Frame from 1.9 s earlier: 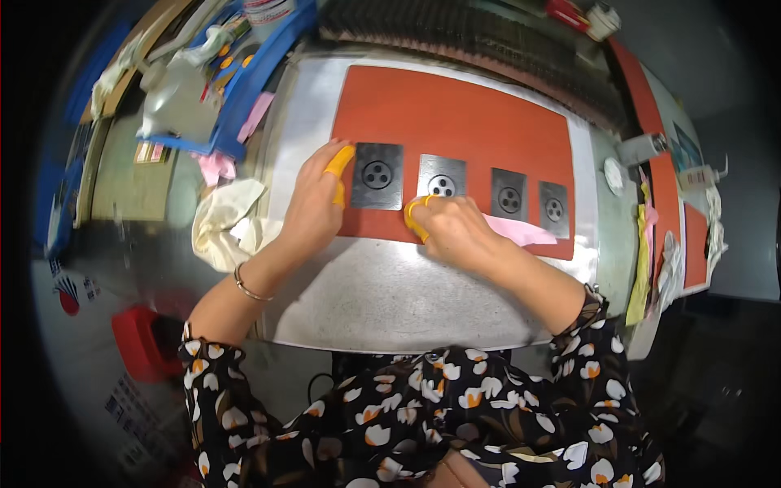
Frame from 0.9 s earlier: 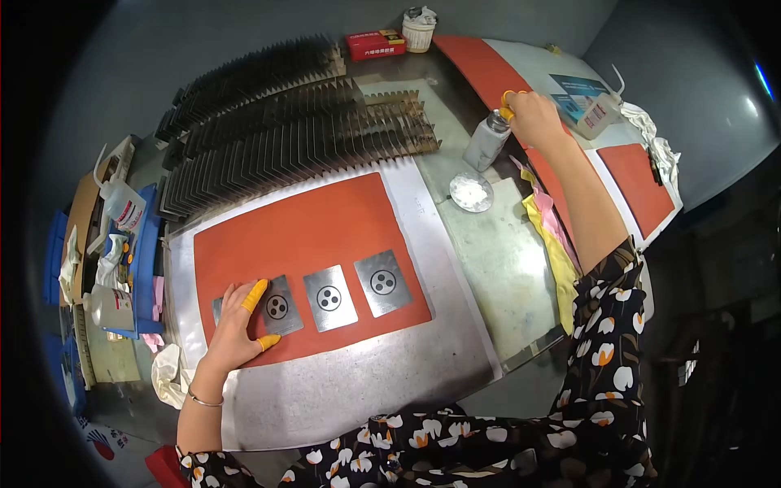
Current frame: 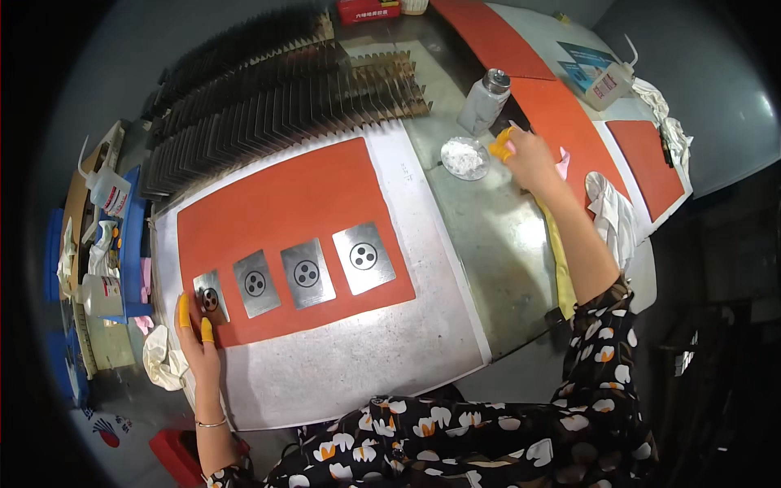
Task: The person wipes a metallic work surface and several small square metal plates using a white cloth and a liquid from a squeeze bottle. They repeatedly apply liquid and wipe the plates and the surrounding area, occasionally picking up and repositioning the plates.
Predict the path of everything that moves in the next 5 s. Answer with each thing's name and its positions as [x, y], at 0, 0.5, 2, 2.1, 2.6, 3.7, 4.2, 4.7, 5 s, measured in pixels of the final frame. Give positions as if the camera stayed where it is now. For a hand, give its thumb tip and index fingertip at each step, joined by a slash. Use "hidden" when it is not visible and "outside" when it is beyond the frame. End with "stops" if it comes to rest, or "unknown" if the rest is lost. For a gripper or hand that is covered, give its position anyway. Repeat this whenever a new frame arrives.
pink polishing cloth: [559, 163] [555, 170] [269, 317] [272, 321] [264, 320] [253, 282] [248, 278] [244, 273] [242, 271]
left hand: [202, 321]/[183, 297] [202, 329]/[191, 309] [204, 315]/[202, 291] stops
right hand: [502, 150]/[509, 143] [493, 155]/[496, 154] [236, 323]/[232, 318] [237, 325]/[233, 319] [229, 319]/[224, 316] [220, 291]/[215, 285] [230, 274]/[223, 270] [242, 267]/[233, 265] [243, 265]/[241, 260]

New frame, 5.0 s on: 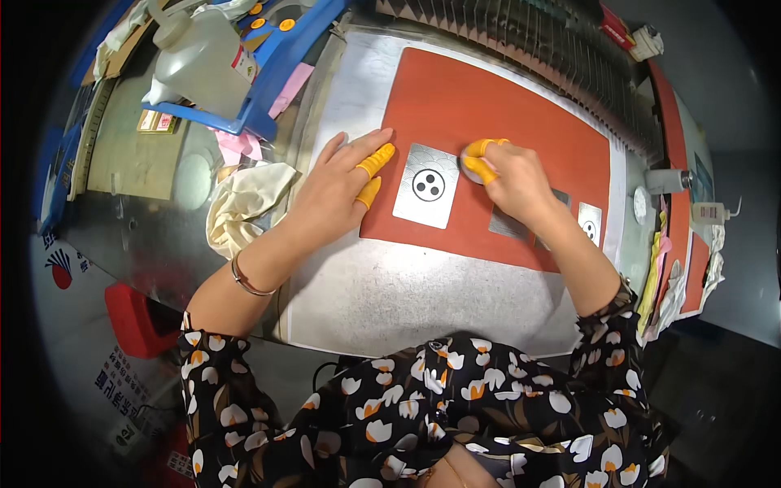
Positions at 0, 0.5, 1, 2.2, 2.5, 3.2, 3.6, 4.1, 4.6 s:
pink polishing cloth: [470, 168] [471, 164] [472, 159] [460, 187] [507, 197] [526, 233] [519, 248] [521, 254] [548, 283]
right hand: [479, 164]/[478, 158] [471, 152]/[468, 148] [480, 156]/[478, 149] [475, 179]/[475, 176] [423, 177]/[421, 171] [446, 228]/[445, 223] [433, 228]/[432, 224] [431, 232]/[428, 223] [482, 284]/[483, 279]

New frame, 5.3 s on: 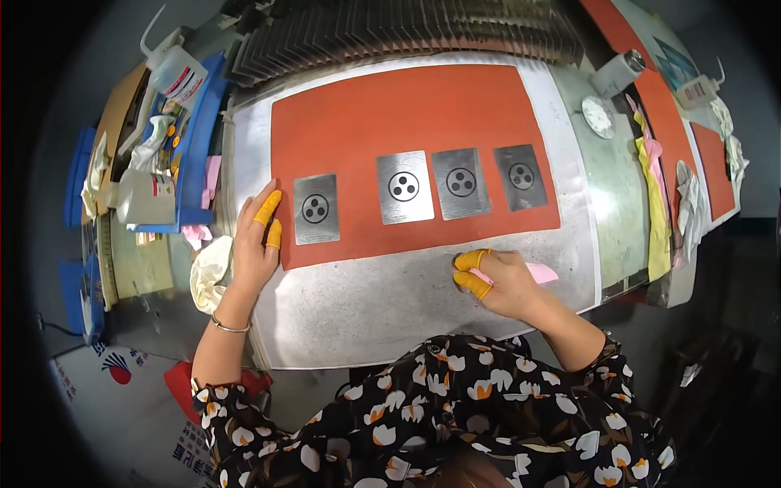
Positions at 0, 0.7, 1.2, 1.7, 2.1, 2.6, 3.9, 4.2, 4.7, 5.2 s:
pink polishing cloth: [535, 272] [539, 280] [621, 264] [638, 215] stops
white cloth wrapped over a round pad: [689, 213] [689, 213] [689, 213] [679, 219] [690, 236] [534, 320] [186, 300] [159, 197] [134, 191] [485, 299]
translucent squeeze bottle: [146, 198] [146, 198] [146, 198] [146, 198] [146, 198] [146, 198] [146, 198] [150, 180] [147, 191] [150, 185]
left hand: [272, 223]/[279, 193] [268, 225]/[274, 193] [262, 223]/[263, 194] [262, 220]/[272, 189] [301, 231]/[293, 196] [548, 330]/[527, 240] [186, 277]/[149, 268] [177, 175]/[145, 180] [168, 192]/[148, 191] [155, 194]/[131, 195]
right hand: [457, 277]/[461, 266] [462, 308]/[463, 290] [605, 188]/[608, 179] [684, 173]/[691, 166] [700, 185]/[699, 177] [534, 281]/[518, 254] [170, 180]/[162, 184] [147, 91]/[144, 108] [123, 105]/[119, 119] [612, 263]/[584, 263]

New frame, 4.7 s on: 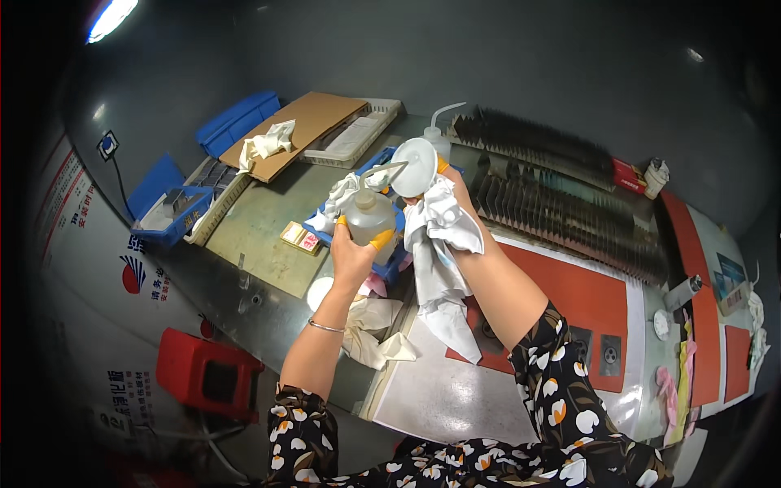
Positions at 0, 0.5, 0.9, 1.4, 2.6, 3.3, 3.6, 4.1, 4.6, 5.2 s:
small square metal plate: [581, 345] [581, 345] [581, 345] [581, 345] [581, 345] [581, 345] [581, 345] [581, 345] [581, 345] [576, 312]
small square metal plate: [610, 355] [610, 355] [610, 355] [610, 355] [610, 355] [610, 355] [610, 355] [615, 313] [626, 358] [611, 383]
white cloth wrapped over a round pad: [433, 226] [615, 389] [656, 450] [629, 390] [588, 390] [614, 441] [618, 411] [639, 422] [625, 474] [631, 440]
orange-red rubber mat: [567, 303] [567, 303] [567, 303] [567, 303] [552, 312] [570, 320] [562, 289] stops
left hand: [381, 234]/[360, 216] [369, 225]/[343, 203] [567, 413]/[588, 386] [588, 406]/[595, 378] [457, 379]/[466, 352] [455, 358]/[465, 318] [451, 342]/[451, 301] [604, 337]/[614, 289] [622, 378]/[632, 338] [574, 332]/[590, 287]
right hand: [429, 151]/[410, 153] [661, 390]/[650, 385] [678, 410]/[682, 415] [619, 349]/[627, 342] [514, 378]/[522, 361] [646, 412]/[637, 400] [644, 375]/[635, 367] [667, 401]/[645, 399] [645, 455]/[638, 446] [648, 421]/[639, 411]

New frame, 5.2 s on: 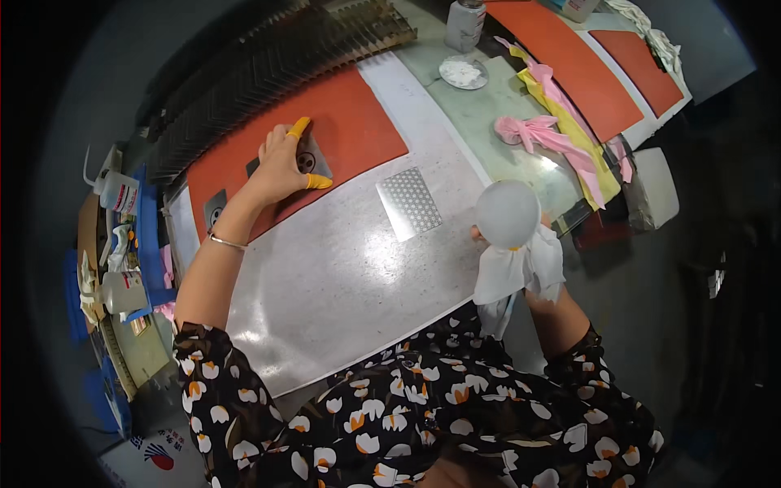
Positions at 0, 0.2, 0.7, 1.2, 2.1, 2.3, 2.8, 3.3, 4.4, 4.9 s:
small square metal plate: [216, 212] [216, 212] [216, 212] [216, 212] [231, 276] [255, 307] stops
small square metal plate: [253, 168] [253, 168] [263, 180] [276, 250] [296, 270] stops
small square metal plate: [310, 160] [318, 172] [352, 245] stops
white cloth wrapped over a round pad: [515, 248] [516, 244] [528, 246] [529, 244] [487, 234] [232, 232] [138, 244] [129, 241] [602, 229] [588, 217]
translucent squeeze bottle: [123, 292] [123, 292] [123, 292] [123, 292] [123, 292] [123, 292] [128, 279] [134, 279] [123, 292] [123, 292]
left hand: [325, 181]/[305, 122] [333, 185]/[317, 136] [299, 217]/[269, 151] [308, 267]/[279, 208] [253, 294]/[217, 242] [254, 333]/[208, 291] [142, 275]/[123, 286] [142, 276]/[129, 281] [540, 156]/[566, 128] [582, 156]/[583, 147]
right hand: [521, 209]/[498, 201] [521, 210]/[506, 199] [528, 212]/[518, 200] [525, 219]/[524, 200] [492, 175]/[461, 165] [181, 167]/[174, 170] [104, 233]/[104, 234] [97, 228]/[97, 232] [609, 172]/[610, 167] [584, 184]/[587, 183]

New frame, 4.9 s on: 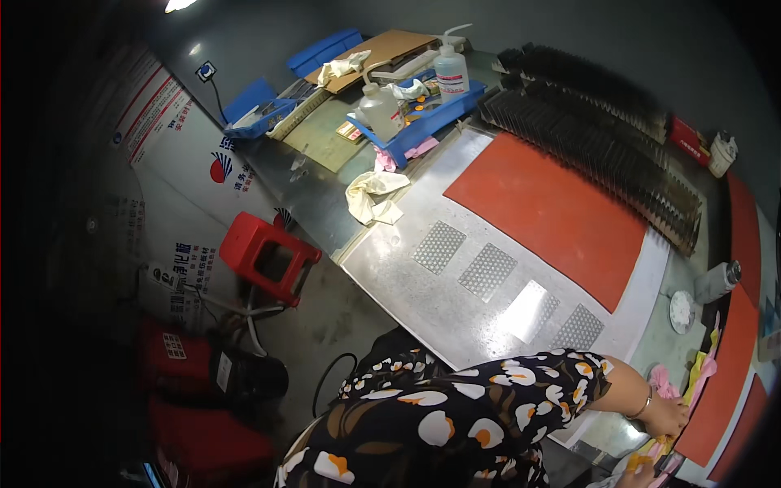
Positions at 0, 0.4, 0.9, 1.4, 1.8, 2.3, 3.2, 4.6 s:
white cloth wrapped over a round pad: [610, 476] outside [579, 374] [569, 372] [550, 394] [532, 404] [494, 396] [455, 279]
left hand: [657, 443]/[665, 439] [655, 436]/[668, 428] [513, 388]/[541, 357] [511, 394]/[535, 362] [494, 381]/[525, 356] [476, 357]/[498, 330] [451, 318]/[468, 288] [414, 300]/[424, 273]
right hand: [637, 456]/[639, 458] [628, 468]/[632, 471] [589, 318]/[601, 321] [581, 320]/[595, 326] [566, 345]/[579, 351] [540, 346]/[557, 350] [497, 346]/[513, 349] [456, 228]/[472, 230]

